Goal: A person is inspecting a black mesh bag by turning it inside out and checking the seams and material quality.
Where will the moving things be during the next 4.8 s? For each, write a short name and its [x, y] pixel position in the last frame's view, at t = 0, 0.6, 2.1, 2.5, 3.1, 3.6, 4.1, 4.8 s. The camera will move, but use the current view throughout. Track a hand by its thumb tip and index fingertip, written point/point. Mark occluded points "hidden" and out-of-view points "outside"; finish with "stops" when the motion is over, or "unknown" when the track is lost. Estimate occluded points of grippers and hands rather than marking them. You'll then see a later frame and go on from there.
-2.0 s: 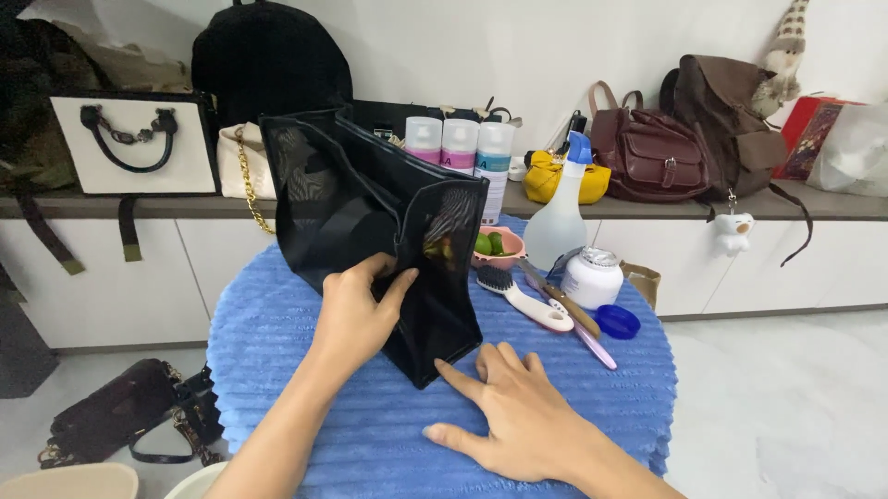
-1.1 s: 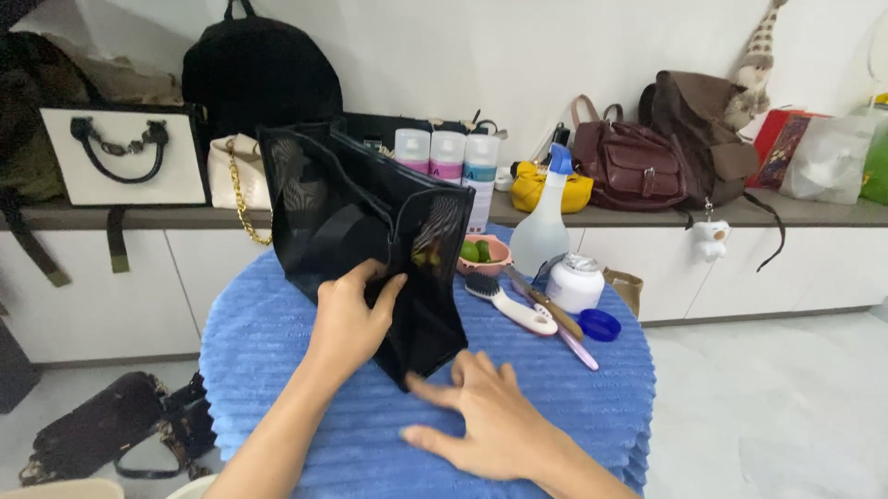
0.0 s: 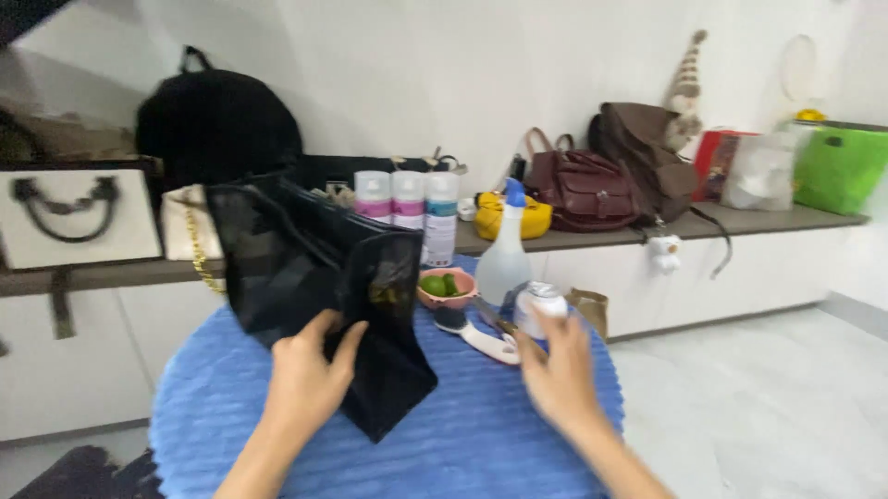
black mesh bag: [322, 294] [320, 290] [348, 278] [367, 267] [322, 293] [319, 294] [320, 293] [302, 283]
left hand: [362, 327]/[350, 325] [361, 328]/[343, 344] [380, 303]/[383, 301] [396, 294]/[391, 296] [359, 328]/[346, 343] [353, 330]/[338, 342] [353, 330]/[338, 345] [333, 292]/[328, 292]
right hand: [516, 341]/[515, 307] [550, 313]/[554, 289] [430, 427]/[425, 368] [432, 428]/[423, 387] [395, 462]/[408, 395] [371, 489]/[378, 424] [392, 442]/[408, 395] [396, 423]/[398, 375]

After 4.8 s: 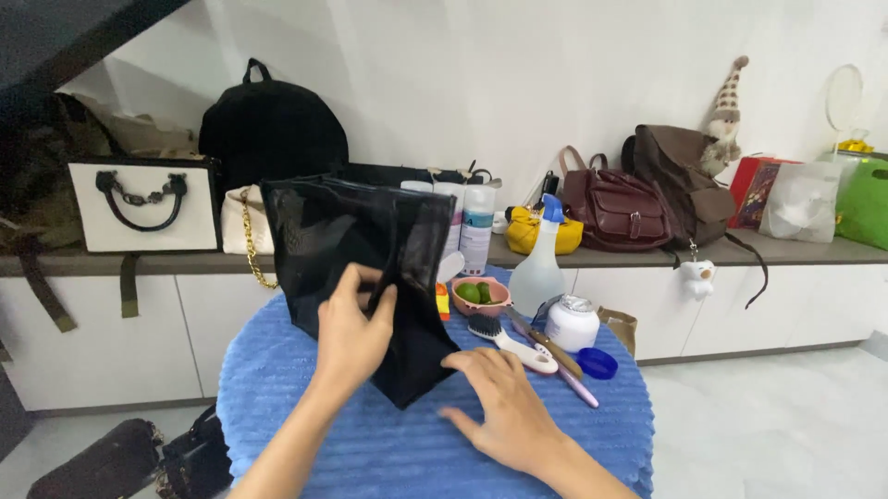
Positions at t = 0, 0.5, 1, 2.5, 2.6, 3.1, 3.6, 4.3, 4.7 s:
black mesh bag: [364, 277] [319, 325] [343, 322] [347, 341] [352, 343] [362, 310] [356, 314] stops
left hand: [390, 287]/[385, 288] [468, 199]/[440, 194] [469, 299]/[467, 277] [489, 345]/[434, 332] [475, 311]/[466, 262] [469, 262]/[464, 270] [459, 268]/[451, 286] [457, 268]/[444, 294] [454, 274]/[453, 296]
right hand: [439, 413]/[443, 368] [420, 325]/[471, 322] [454, 335]/[490, 327] [466, 360]/[492, 324] [470, 360]/[497, 324] [581, 320]/[592, 293] [581, 330]/[581, 302] [568, 317]/[580, 276] [510, 338]/[479, 313]

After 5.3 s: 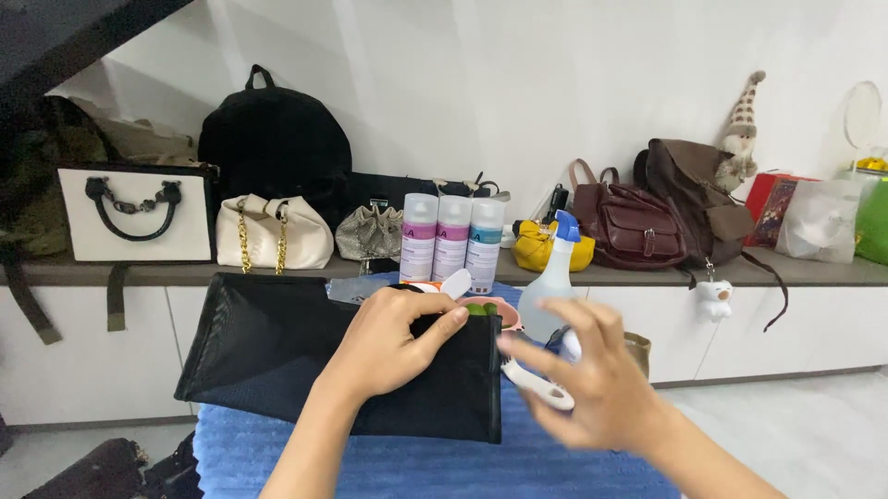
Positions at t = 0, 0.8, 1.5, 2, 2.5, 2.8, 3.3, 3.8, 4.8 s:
left hand: [463, 310]/[455, 337] [461, 310]/[455, 337] [457, 308]/[446, 340] [455, 314]/[445, 345] [461, 320]/[419, 353] [459, 323]/[424, 356] [460, 323]/[429, 358] [457, 319]/[446, 348] [427, 306]/[404, 333]
right hand: [527, 391]/[504, 355] [529, 416]/[497, 397] [522, 393]/[488, 360] [520, 404]/[478, 368] [537, 415]/[485, 379] [522, 395]/[478, 357] [525, 407]/[471, 356] [518, 436]/[469, 393] [492, 443]/[451, 408]

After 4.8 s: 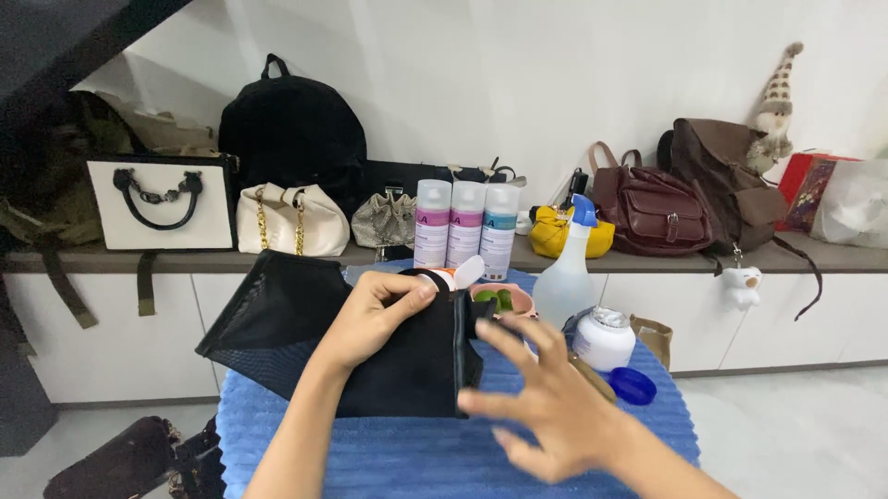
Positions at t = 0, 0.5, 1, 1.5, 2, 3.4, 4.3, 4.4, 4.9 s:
black mesh bag: [344, 344] [346, 343] [344, 346] [343, 341] [337, 343] [321, 347] [347, 388] [341, 389] [345, 395]
left hand: [435, 291]/[413, 318] [432, 290]/[425, 320] [434, 286]/[425, 319] [433, 285]/[432, 315] [429, 279]/[423, 311] [434, 276]/[426, 289] [452, 294]/[453, 302] [452, 292]/[449, 305] [453, 301]/[452, 303]
right hand: [500, 427]/[457, 392] [488, 427]/[445, 396] [505, 400]/[458, 402] [494, 420]/[468, 405] [500, 424]/[489, 391] [479, 450]/[481, 384] outside/[418, 475] outside/[428, 459] outside

